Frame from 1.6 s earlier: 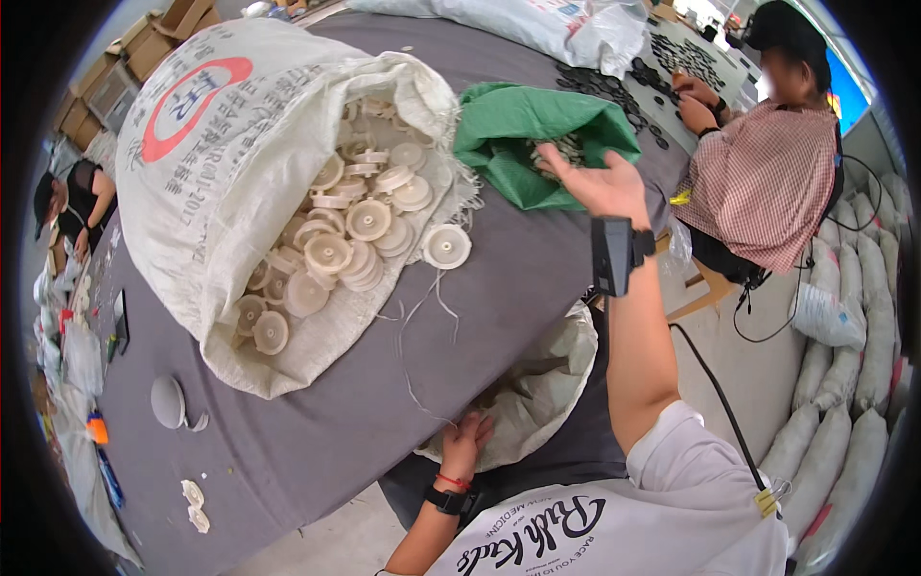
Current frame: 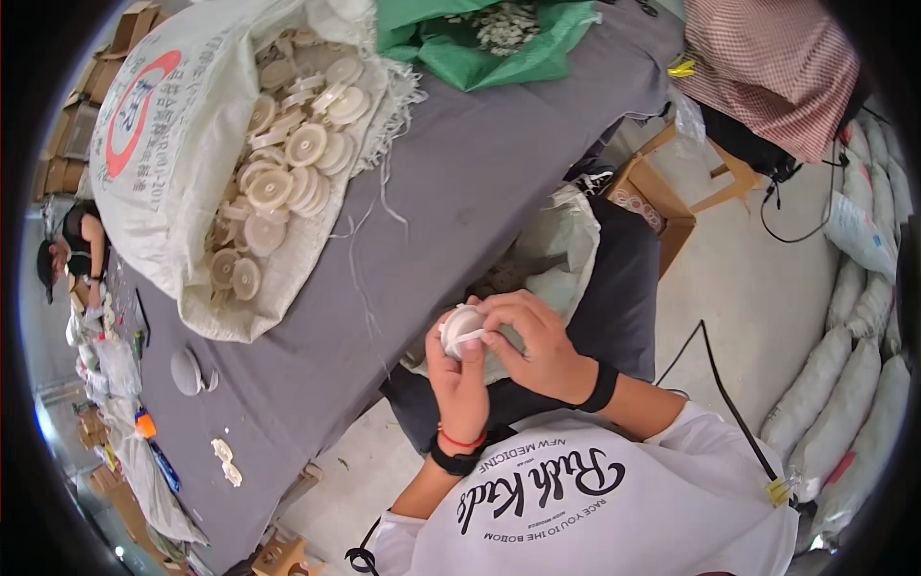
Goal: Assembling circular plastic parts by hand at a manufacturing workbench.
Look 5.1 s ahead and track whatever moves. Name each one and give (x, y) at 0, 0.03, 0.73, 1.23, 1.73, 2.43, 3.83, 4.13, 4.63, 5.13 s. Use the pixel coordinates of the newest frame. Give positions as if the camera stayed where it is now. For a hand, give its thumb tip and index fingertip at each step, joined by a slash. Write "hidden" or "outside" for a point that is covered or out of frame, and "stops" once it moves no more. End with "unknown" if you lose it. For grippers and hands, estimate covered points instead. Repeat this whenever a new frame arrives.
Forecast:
white round plastic cap: (460, 331) (465, 327) (508, 327) (510, 326) (464, 361) (504, 328) hidden hidden hidden hidden
white round plastic cap: (305, 144) (305, 144) (305, 144) (305, 144) (305, 144) (305, 144) (312, 149) (385, 320) (463, 336) (500, 329)
translucent sealing ring: (468, 336) (471, 332) (630, 225) hidden hidden hidden hidden hidden hidden hidden
left hand: (477, 339)/(466, 311) (473, 339)/(467, 310) (503, 336)/(503, 319) (503, 330)/(504, 307) (476, 355)/(475, 333) (505, 347)/(493, 319) (482, 347)/(479, 331) (451, 359)/(445, 320) (484, 341)/(470, 308) (481, 337)/(475, 298)
right hand: (489, 333)/(497, 323) (491, 330)/(499, 319) (642, 235)/(643, 231) (536, 298)/(524, 303) (483, 337)/(477, 344) (515, 308)/(504, 327) (338, 161)/(331, 141) (412, 280)/(412, 291) (490, 326)/(482, 303) (509, 317)/(516, 303)

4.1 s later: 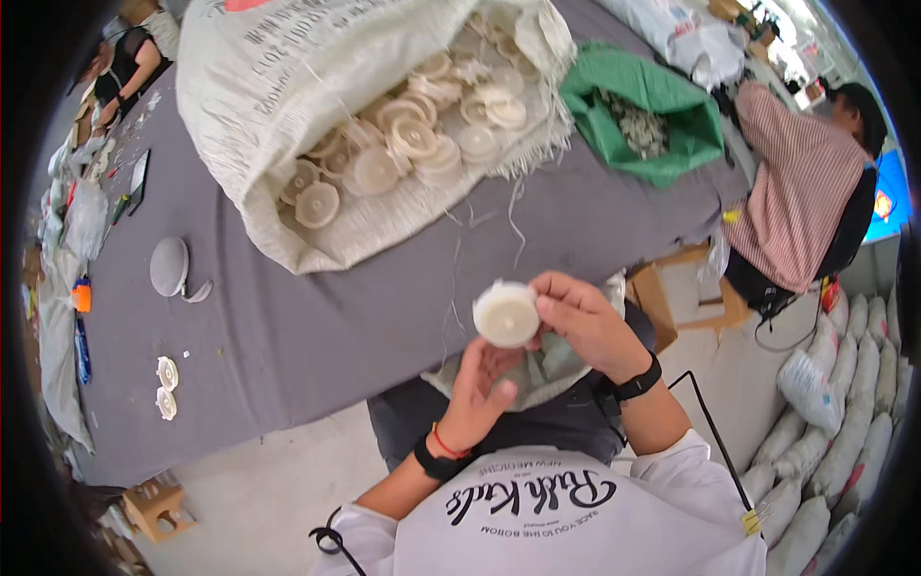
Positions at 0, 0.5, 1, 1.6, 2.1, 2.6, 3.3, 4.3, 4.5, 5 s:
white round plastic cap: (507, 314) (536, 357) (556, 362) (546, 372) (548, 364) (541, 375) (555, 360) (503, 339) hidden hidden
translucent sealing ring: hidden hidden (564, 363) (677, 324) hidden hidden hidden hidden hidden hidden
left hand: (519, 373)/(516, 337) (549, 367)/(537, 335) (549, 363)/(540, 329) (551, 369)/(552, 362) (553, 364)/(554, 351) (547, 373)/(548, 359) (548, 382)/(539, 355) (504, 352)/(497, 340) (503, 358)/(504, 348) (497, 358)/(501, 354)
right hand: (542, 290)/(525, 300) (561, 356)/(566, 334) (568, 354)/(580, 344) (684, 325)/(686, 323) (564, 354)/(548, 357) (551, 364)/(542, 372) (560, 365)/(547, 364) (594, 304)/(584, 310) (668, 179)/(645, 165) (477, 161)/(480, 127)

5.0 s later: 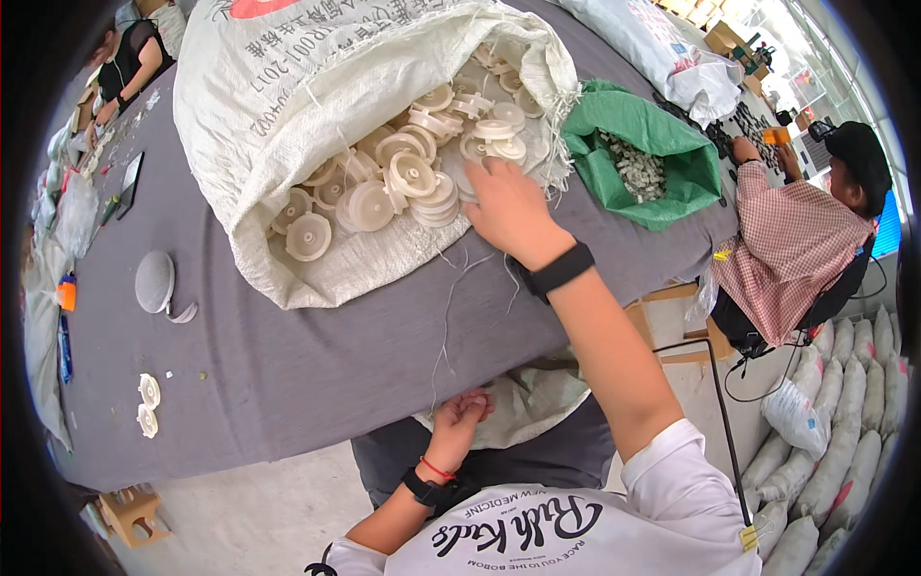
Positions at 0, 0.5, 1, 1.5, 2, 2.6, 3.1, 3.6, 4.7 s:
white round plastic cap: (473, 181) (519, 329) (504, 416) (520, 429) (533, 410) (518, 430) (514, 405) (513, 394) hidden
small white plastic plug: hidden hidden hidden hidden hidden hidden (556, 435) (549, 416) hidden
left hand: (481, 399)/(485, 394) (497, 412)/(501, 389) (512, 421)/(502, 392) (501, 427)/(514, 406) (529, 408)/(538, 400) (520, 429)/(523, 414) (513, 418)/(500, 387) (511, 396)/(511, 384) (479, 364)/(469, 346)
right hand: (471, 201)/(475, 166) (525, 350)/(531, 304) (525, 427)/(531, 415) (666, 362)/(648, 363) (559, 396)/(545, 397) (530, 421)/(521, 421) (562, 432)/(550, 444) (552, 391)/(534, 408) (418, 216)/(418, 202)

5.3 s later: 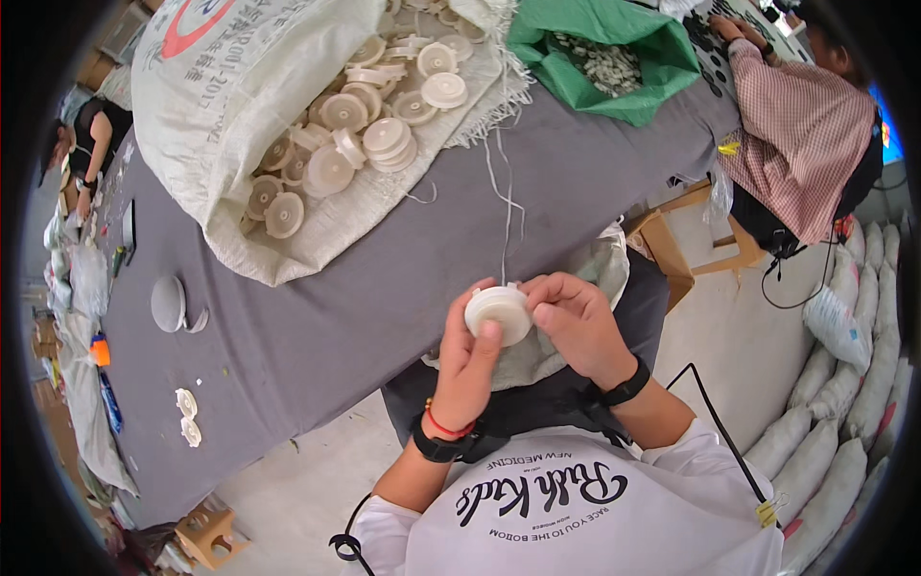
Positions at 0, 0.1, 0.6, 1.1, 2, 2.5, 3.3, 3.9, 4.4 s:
white round plastic cap: (498, 314) (521, 316) (533, 327) (539, 336) (525, 341) (527, 352) (484, 332) (513, 320) hidden
left hand: (492, 321)/(490, 286) (520, 338)/(511, 300) (536, 345)/(525, 310) (515, 344)/(508, 303) (519, 337)/(521, 324) (527, 347)/(529, 334) (490, 349)/(482, 324) (510, 327)/(508, 311) (500, 349)/(495, 325)
right hand: (540, 311)/(523, 297) (540, 317)/(531, 290) (551, 330)/(559, 309) (545, 324)/(555, 315) (667, 267)/(670, 259) (541, 340)/(528, 346) (550, 330)/(552, 360) (554, 312)/(552, 330) (606, 160)/(591, 161)

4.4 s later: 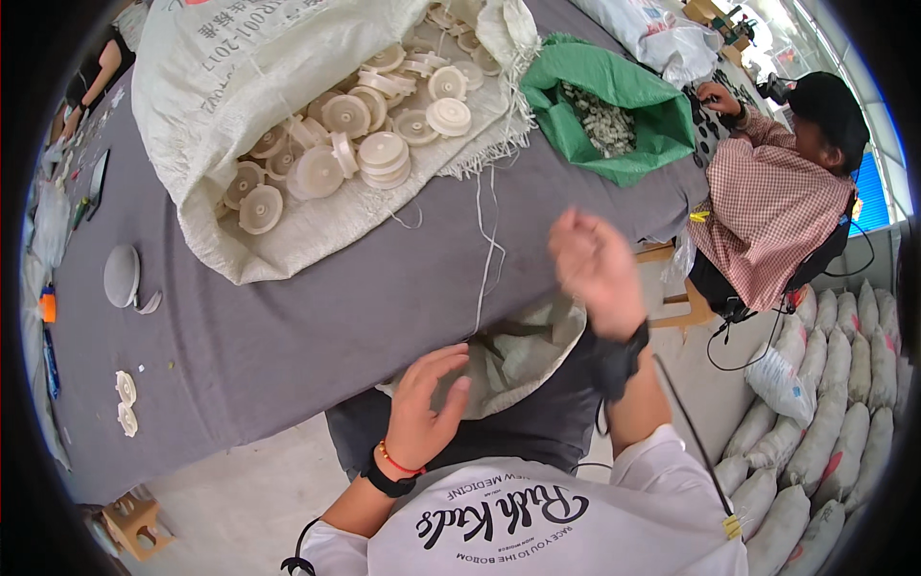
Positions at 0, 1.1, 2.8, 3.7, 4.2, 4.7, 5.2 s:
white round plastic cap: (381, 151) (381, 151) (466, 385) (516, 420) (510, 387) (484, 401) (481, 401)
left hand: (463, 384)/(463, 359) (443, 353)/(442, 343) (442, 368)/(473, 370) (515, 397)/(506, 364) (512, 388)/(498, 346) (486, 401)/(471, 358) (477, 397)/(478, 367)
right hand: (591, 214)/(578, 213) (435, 131)/(419, 141) (484, 409)/(478, 396) (592, 337)/(585, 342) (569, 343)/(559, 340) (493, 392)/(479, 397) (496, 371)/(484, 386)

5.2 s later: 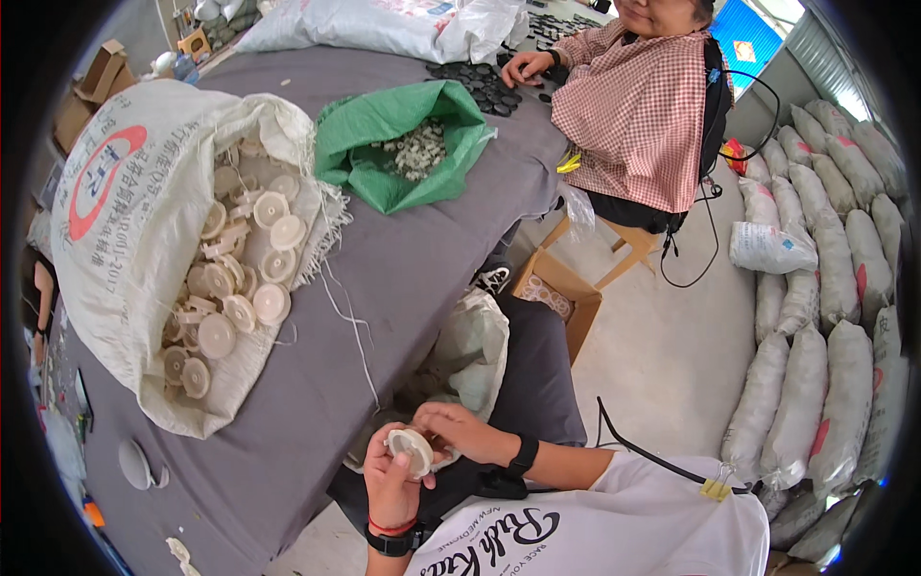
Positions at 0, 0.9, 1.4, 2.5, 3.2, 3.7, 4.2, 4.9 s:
white round plastic cap: (409, 454) (421, 423) (399, 430) hidden hidden hidden hidden hidden
white round plastic cap: hidden hidden hidden hidden (233, 291) (234, 311) (234, 327) (235, 312)
left hand: (399, 453)/(398, 426) (432, 436)/(416, 424) (406, 439)/(394, 421) (431, 434)/(425, 402) (214, 320)/(216, 308) (220, 322)/(235, 319) (238, 357)/(227, 355) (218, 325)/(247, 323)
right hand: (420, 421)/(418, 437) (429, 411)/(415, 421) (448, 406)/(435, 416) (419, 153)/(397, 150) (239, 300)/(226, 284) (255, 335)/(232, 298) (254, 331)/(233, 307) (235, 305)/(239, 301)

